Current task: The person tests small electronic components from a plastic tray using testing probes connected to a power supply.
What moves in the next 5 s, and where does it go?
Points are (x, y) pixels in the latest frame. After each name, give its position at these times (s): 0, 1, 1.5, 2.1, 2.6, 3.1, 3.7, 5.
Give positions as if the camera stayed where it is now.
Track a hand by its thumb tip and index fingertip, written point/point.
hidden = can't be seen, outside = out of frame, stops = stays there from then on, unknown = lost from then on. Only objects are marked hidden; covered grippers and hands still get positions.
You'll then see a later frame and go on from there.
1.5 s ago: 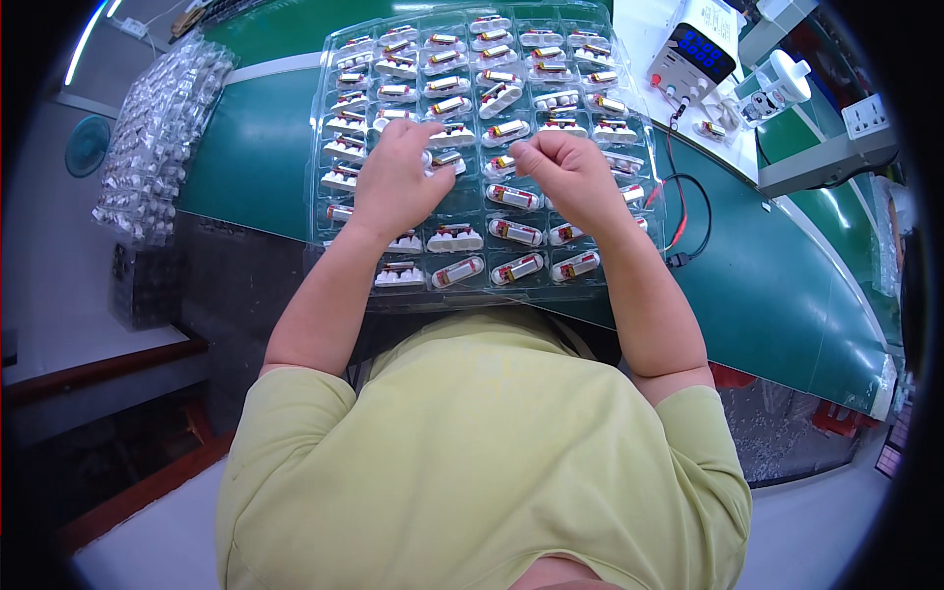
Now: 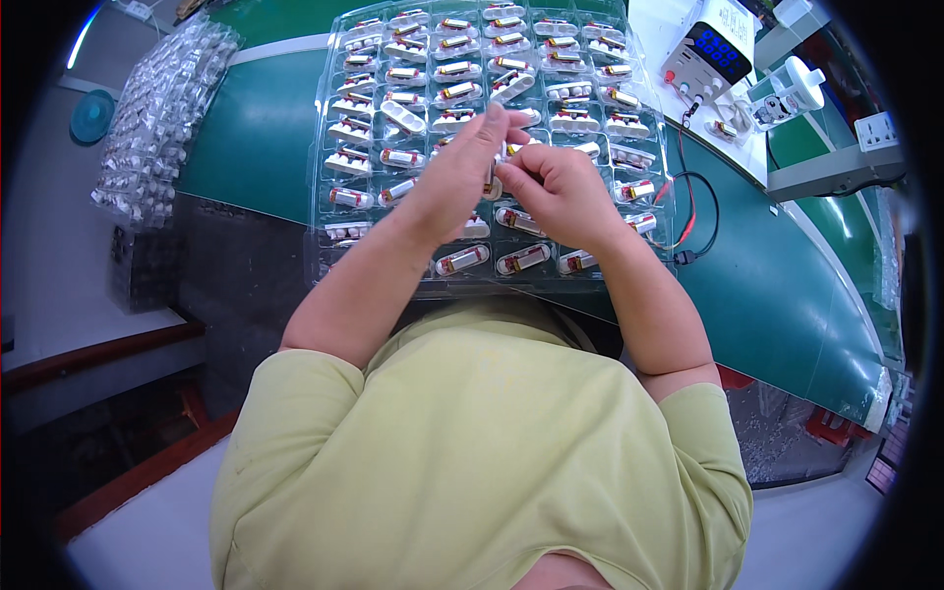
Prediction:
white oval battery module: (491, 177) (553, 173) (544, 205) (506, 225) (467, 177) (462, 181) (455, 188) (455, 188)
white oval battery module: (472, 229) (465, 225) (455, 212) (483, 234) (434, 197) (474, 225) (477, 232) (522, 222)
left hand: (479, 106)/(522, 123) (460, 219)/(470, 193) (441, 176)/(460, 168) (495, 234)/(515, 199) (451, 184)/(455, 158) (461, 151)/(513, 182) (467, 155)/(522, 184) (461, 255)/(453, 242)
right hand: (502, 170)/(511, 187) (567, 195)/(579, 186) (561, 209)/(565, 224) (521, 231)/(533, 244) (545, 219)/(549, 240) (496, 234)/(502, 244) (499, 237)/(509, 248) (545, 227)/(555, 216)

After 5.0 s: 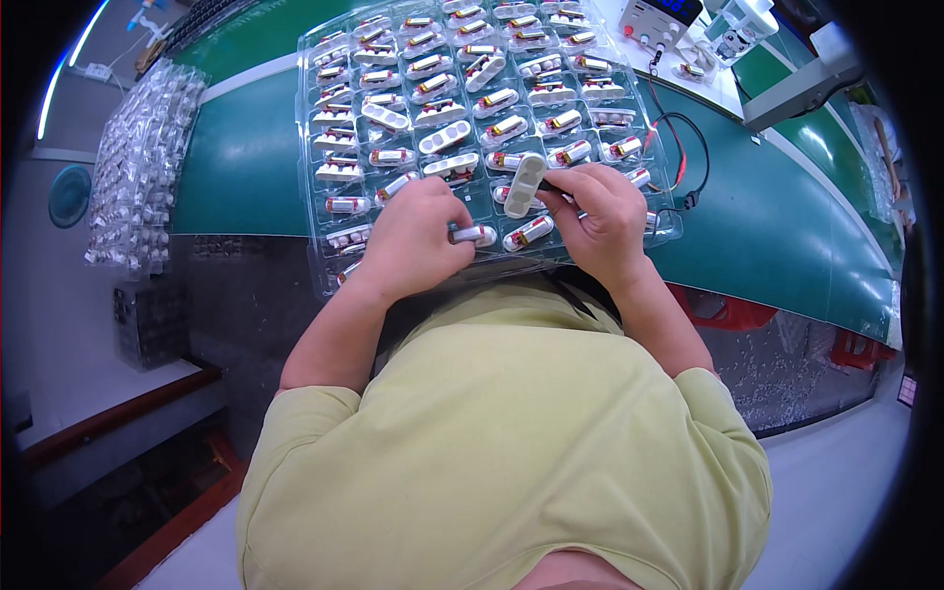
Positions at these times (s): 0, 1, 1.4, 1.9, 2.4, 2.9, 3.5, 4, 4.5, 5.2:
white oval battery module: (524, 184) (476, 174) (460, 171) hidden hidden hidden (464, 209) stops
white oval battery module: (472, 235) (484, 215) (445, 184) (446, 190) (490, 201) (498, 202) (508, 203) (505, 215) (497, 215) (470, 230)
left hand: (467, 238)/(456, 227) (500, 225)/(515, 187) (445, 192)/(453, 160) (462, 195)/(471, 173) (467, 160)/(511, 158) (495, 171)/(520, 173) (414, 152)/(446, 146) (501, 243)/(511, 179) (502, 239)/(510, 189) (457, 236)/(456, 221)
right hand: (544, 192)/(551, 179) (509, 218)/(514, 226) (561, 176)/(569, 209) (534, 195)/(540, 221) (503, 212)/(514, 228) (505, 220)/(517, 230) (531, 209)/(535, 195) (520, 217)/(531, 222) (510, 227)/(518, 237) (564, 187)/(564, 212)

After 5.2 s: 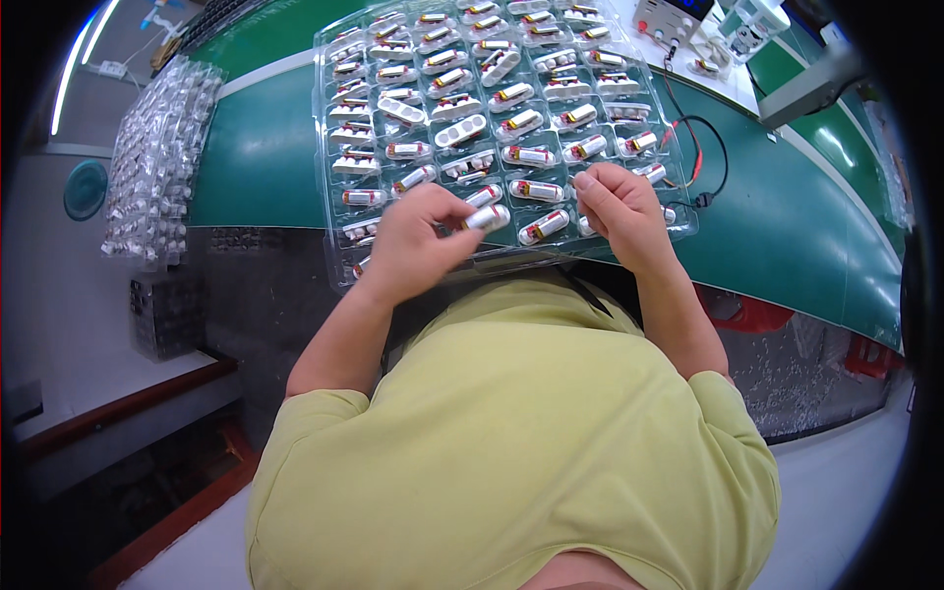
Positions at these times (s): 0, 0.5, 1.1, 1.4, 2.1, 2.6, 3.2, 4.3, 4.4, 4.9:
white oval battery module: hidden (381, 17) (381, 17) (398, 22) (476, 73) (481, 78) (488, 77) (485, 83) (478, 87) (402, 40)
white oval battery module: hidden (389, 30) (389, 30) (389, 30) (389, 30) (389, 30) (389, 30) (460, 96) (453, 99) hidden
black test cable with red lead: (704, 199) (702, 198) (702, 182) (686, 162) (694, 174) (680, 168) stops
left hand: (473, 227)/(472, 212) (387, 115)/(397, 96) (377, 47)/(380, 47) (392, 16)/(371, 22) (459, 60)/(462, 61) (466, 70)/(463, 82) (471, 53)/(461, 63) (486, 112)/(492, 66) (486, 117)/(493, 74) (411, 53)/(404, 32)
right hand: (579, 178)/(579, 204) (572, 178)/(575, 207) (574, 97)/(578, 130) (513, 58)/(520, 88) (498, 75)/(493, 102) (500, 88)/(500, 108) (502, 101)/(509, 111) (501, 88)/(512, 101) (492, 96)/(502, 110) (517, 80)/(526, 108)

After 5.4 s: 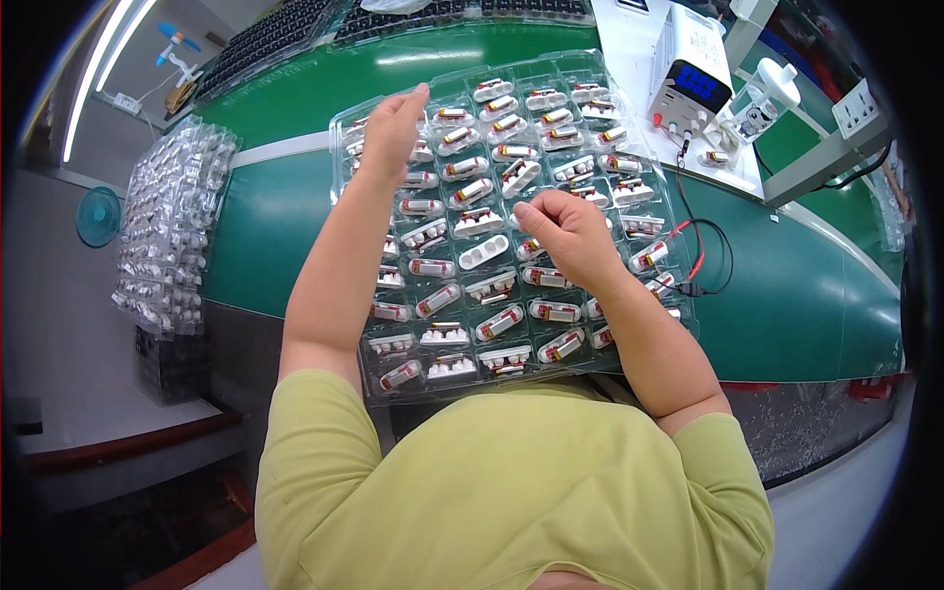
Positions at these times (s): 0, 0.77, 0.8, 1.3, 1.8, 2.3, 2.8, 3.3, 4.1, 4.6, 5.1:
white oval battery module: (413, 128) (402, 111) stops
white oval battery module: hidden hidden hidden (515, 192) (513, 185) (507, 201) (508, 210) (404, 114) (406, 130) stops
white oval battery module: (410, 147) (410, 147) (410, 147) (414, 150) (411, 130) (478, 202) (489, 220) (492, 216) (497, 210) (505, 210) (503, 220)
left hand: (423, 97)/(425, 103) (528, 168)/(549, 194) (531, 171)/(549, 193) (409, 149)/(398, 145) (405, 141)/(401, 115) (483, 195)/(480, 187) (515, 230)/(524, 179) (404, 126)/(394, 116) (502, 173)/(520, 178) (489, 161)/(528, 181) (503, 167)/(537, 181)
right hand: (520, 208)/(524, 228) (512, 227)/(518, 233) (514, 227)/(518, 233) (527, 207)/(533, 199) (522, 204)/(527, 206) (518, 206)/(525, 217) (516, 212)/(519, 221) (528, 202)/(533, 218) (515, 208)/(514, 223) (515, 211)/(523, 224) (515, 215)/(523, 227)

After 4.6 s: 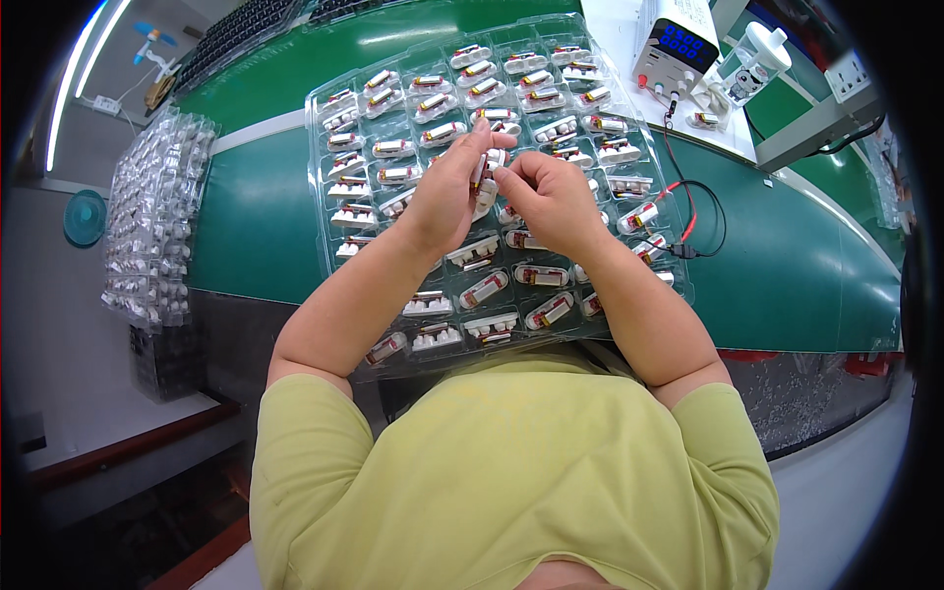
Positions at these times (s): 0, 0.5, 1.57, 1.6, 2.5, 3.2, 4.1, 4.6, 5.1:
white oval battery module: (485, 174) (483, 183) (489, 150) (490, 151) (385, 109) (388, 122) stops
white oval battery module: (392, 147) (392, 147) (417, 159) (418, 166) hidden (470, 180) (487, 157) (484, 154) (474, 180)
white oval battery module: (398, 174) (398, 174) (398, 174) (398, 174) (398, 174) (398, 174) (395, 160) (393, 153) (452, 185)
left hand: (468, 126)/(510, 145) (482, 129)/(519, 144) (421, 160)/(422, 141) (425, 162)/(430, 138) (381, 124)/(375, 103) (464, 114)/(505, 140) (442, 145)/(446, 141) (401, 151)/(390, 141) (481, 207)/(491, 159)
right hand: (497, 175)/(506, 189) (497, 179)/(506, 192) (504, 173)/(512, 169) (505, 173)/(513, 170) (504, 171)/(516, 191) (487, 190)/(499, 196) (498, 185)/(506, 185) (500, 180)/(509, 172) (492, 182)/(501, 192)

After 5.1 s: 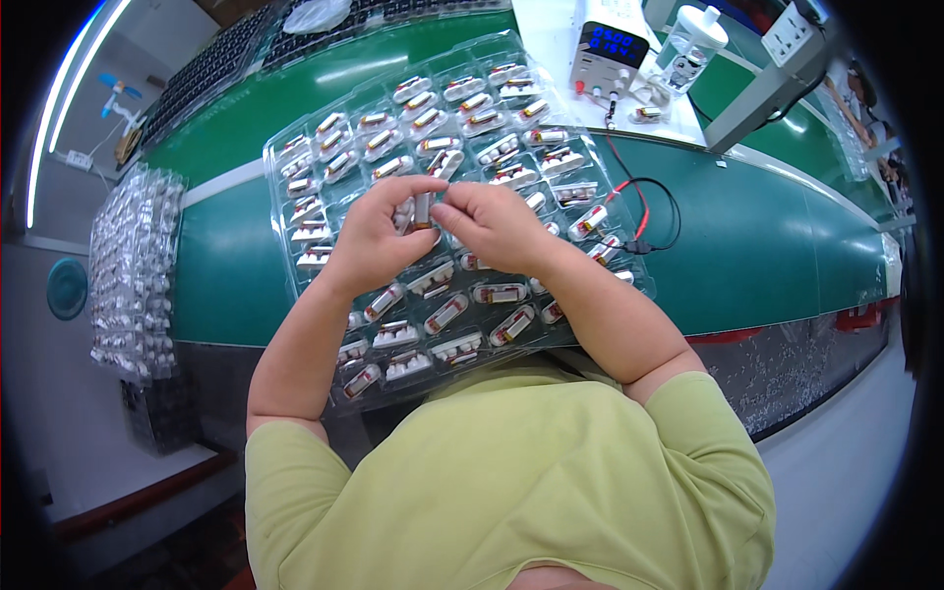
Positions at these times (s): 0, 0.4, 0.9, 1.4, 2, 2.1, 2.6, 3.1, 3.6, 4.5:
white oval battery module: (362, 237) (362, 237) (362, 237) (366, 234) (370, 231) (371, 230) (356, 215) (406, 216) (400, 229) hidden
white oval battery module: (422, 209) (361, 181) (353, 183) (346, 185) stops
white oval battery module: (403, 217) (347, 188) (356, 201) (416, 209) (431, 184) (429, 177) (426, 195) (429, 200) (419, 218) (354, 205)
left hand: (433, 233)/(437, 186) (377, 197)/(376, 174) (358, 166)/(369, 168) (397, 160)/(447, 171) (390, 198)/(390, 196) (370, 223)/(360, 218) (344, 212)/(347, 180) (431, 227)/(428, 176) (429, 234)/(435, 193) (348, 220)/(345, 207)
right hand: (440, 209)/(451, 216) (461, 184)/(472, 212) (443, 201)/(457, 221) (436, 215)/(447, 225) (447, 205)/(454, 205) (448, 202)/(452, 195) (450, 202)/(451, 193) (449, 206)/(466, 211) (434, 223)/(446, 228) (443, 205)/(463, 224)

